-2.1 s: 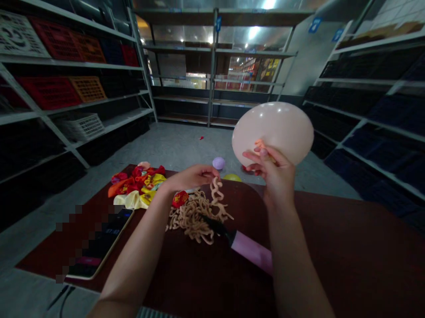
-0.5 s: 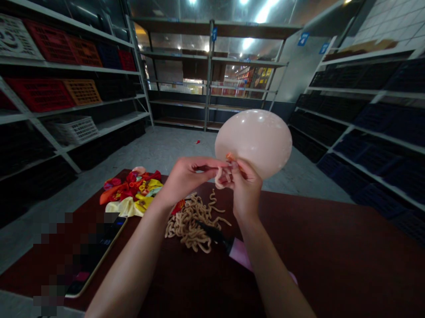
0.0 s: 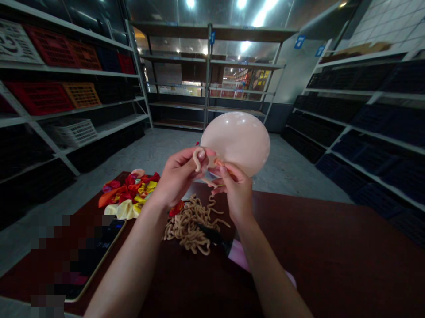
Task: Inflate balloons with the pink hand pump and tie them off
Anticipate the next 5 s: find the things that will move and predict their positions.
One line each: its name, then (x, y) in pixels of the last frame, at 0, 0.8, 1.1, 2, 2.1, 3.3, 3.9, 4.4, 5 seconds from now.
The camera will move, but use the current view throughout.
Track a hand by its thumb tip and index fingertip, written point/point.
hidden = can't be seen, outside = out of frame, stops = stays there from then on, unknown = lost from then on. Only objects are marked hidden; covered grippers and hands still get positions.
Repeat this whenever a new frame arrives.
pale pink inflated balloon: (236, 143) (215, 152) (215, 155) (219, 155) (234, 149) (251, 134) (230, 148) (207, 169) (228, 163)
short beige string piece: (199, 160) (216, 169) (217, 169) (217, 171) (214, 173) (228, 171) (245, 174) (244, 182) (237, 176)
left hand: (205, 154)/(212, 156) (216, 179)/(218, 160) (216, 178)/(219, 160) (217, 166)/(223, 165) (216, 165)/(221, 165) (231, 166)/(231, 165) (230, 173)/(234, 171) (241, 190)/(246, 195) (231, 179)/(230, 178)
right hand: (220, 165)/(215, 163) (209, 175)/(206, 173) (212, 174)/(207, 171) (218, 169)/(218, 150) (219, 168)/(218, 150) (218, 177)/(216, 176) (246, 164)/(245, 174) (241, 172)/(250, 186) (244, 164)/(242, 188)

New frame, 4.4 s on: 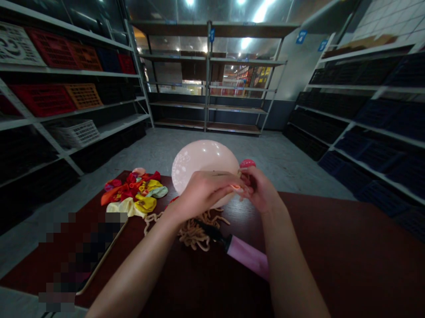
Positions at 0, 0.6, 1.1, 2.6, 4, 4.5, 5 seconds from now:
pale pink inflated balloon: (205, 166) (225, 160) (229, 162) (221, 173) (225, 159) (224, 163) (227, 159)
short beige string piece: (242, 178) (235, 173) (227, 172) (219, 179) (222, 168) (221, 170) (215, 173)
left hand: (238, 187)/(243, 192) (229, 176)/(228, 175) (220, 163)/(220, 170) (225, 165)/(232, 165) (221, 166)/(224, 168) (220, 168)/(221, 165) (212, 167)/(214, 170)
right hand: (239, 169)/(248, 183) (241, 161)/(239, 184) (234, 168)/(230, 168) (209, 179)/(208, 177) (225, 167)/(221, 166) (224, 168)/(219, 167) (217, 172)/(212, 171)

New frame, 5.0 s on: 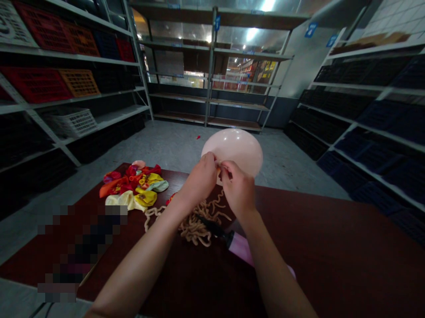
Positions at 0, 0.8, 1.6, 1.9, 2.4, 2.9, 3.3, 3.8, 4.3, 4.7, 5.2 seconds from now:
pale pink inflated balloon: (232, 154) (232, 152) (238, 141) (243, 154) (246, 149) (231, 142) (230, 138) (217, 140) hidden hidden hidden
short beige string piece: (219, 168) (224, 165) (225, 166) (222, 166) (221, 166) (232, 164) (230, 159) (219, 159) (209, 155) (224, 150) (213, 154)
left hand: (217, 162)/(218, 166) (224, 168)/(222, 170) (223, 160)/(221, 163) (220, 159)/(217, 163) (223, 159)/(219, 166) (228, 166)/(231, 160) (226, 162)/(233, 153) (220, 153)/(217, 157) (198, 134)/(201, 149) (231, 156)/(228, 147) (205, 140)/(213, 144)
right hand: (222, 167)/(217, 166) (229, 166)/(222, 164) (230, 166)/(223, 164) (226, 165)/(222, 162) (225, 165)/(222, 166) (231, 163)/(229, 162) (231, 161)/(224, 159) (221, 162)/(221, 166) (220, 166)/(220, 170) (233, 159)/(230, 161) (225, 162)/(222, 166)

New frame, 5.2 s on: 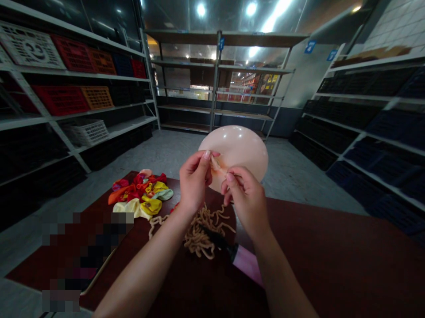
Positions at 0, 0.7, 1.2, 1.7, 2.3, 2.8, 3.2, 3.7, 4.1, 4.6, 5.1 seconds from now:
pale pink inflated balloon: (234, 156) (257, 151) (240, 150) (231, 147) (222, 153) (253, 147) (316, 135) (328, 254) stops
pink hand pump: (244, 261) (244, 261) (244, 261) (244, 261) (244, 261) (244, 261) (244, 261) (244, 261) (244, 261) (249, 256) (240, 243)
short beige string piece: (216, 166) (231, 169) (215, 166) (208, 168) (202, 166) (230, 171) (249, 142) hidden hidden hidden hidden
left hand: (209, 153)/(217, 156) (232, 164)/(233, 169) (211, 152)/(214, 154) (202, 148)/(206, 157) (195, 151)/(195, 153) (234, 173)/(238, 169) (251, 159)/(258, 148) (240, 180)/(243, 163) (193, 195)/(192, 179) (143, 223)/(150, 207) (155, 217)/(157, 209)
right hand: (227, 174)/(225, 177) (238, 169)/(235, 172) (230, 173)/(227, 178) (222, 182)/(219, 188) (219, 183)/(215, 193) (275, 165)/(269, 163) (366, 165)/(345, 166) (418, 177)/(390, 176) (300, 225)/(287, 221) (238, 264)/(240, 251) (238, 233)/(225, 239)

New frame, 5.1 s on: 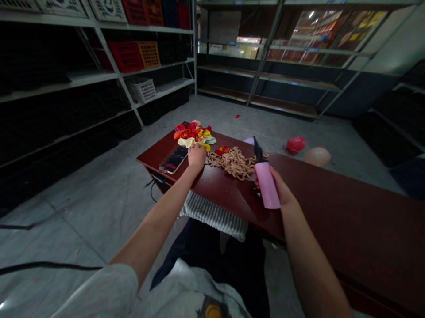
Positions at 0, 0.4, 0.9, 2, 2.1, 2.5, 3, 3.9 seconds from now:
pink hand pump: (265, 179) (265, 182) (265, 185) (257, 185) (255, 186) (255, 185) (257, 187) (254, 181)
yellow printed balloon: (205, 147) (221, 139) (230, 145) (220, 140) (220, 139) (224, 140) (226, 143) (230, 138)
left hand: (205, 151)/(206, 147) (217, 129)/(218, 136) (224, 139)/(226, 137) (222, 137)/(225, 133) (224, 137)/(226, 132) (235, 140)/(234, 134) (238, 145)/(242, 142) (239, 126)/(246, 135)
right hand: (267, 168)/(255, 171) (267, 168)/(253, 172) (265, 168)/(252, 173) (253, 166)/(240, 176) (253, 167)/(239, 176) (253, 167)/(240, 175) (255, 167)/(241, 176) (252, 169)/(245, 169)

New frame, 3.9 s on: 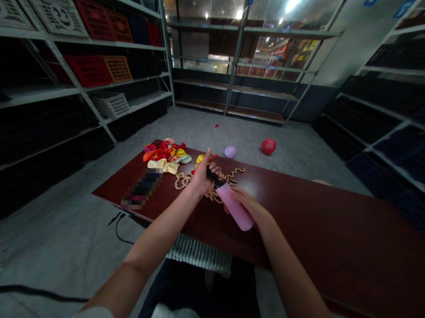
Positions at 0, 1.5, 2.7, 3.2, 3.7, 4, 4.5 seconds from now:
pink hand pump: (232, 203) (229, 173) (225, 173) (217, 171) (229, 172) (227, 171) (220, 173)
yellow printed balloon: (201, 160) (176, 159) (172, 149) (170, 152) (158, 151) (161, 151) (172, 154)
left hand: (209, 147)/(218, 155) (183, 143)/(187, 155) (189, 145)/(192, 158) (181, 145)/(186, 155) (170, 143)/(175, 153) (174, 143)/(180, 154) (184, 145)/(192, 159)
right hand: (227, 192)/(221, 191) (257, 170)/(247, 172) (253, 171)/(242, 173) (224, 182)/(227, 170) (239, 182)/(241, 169) (236, 181)/(239, 168) (231, 183)/(231, 170)

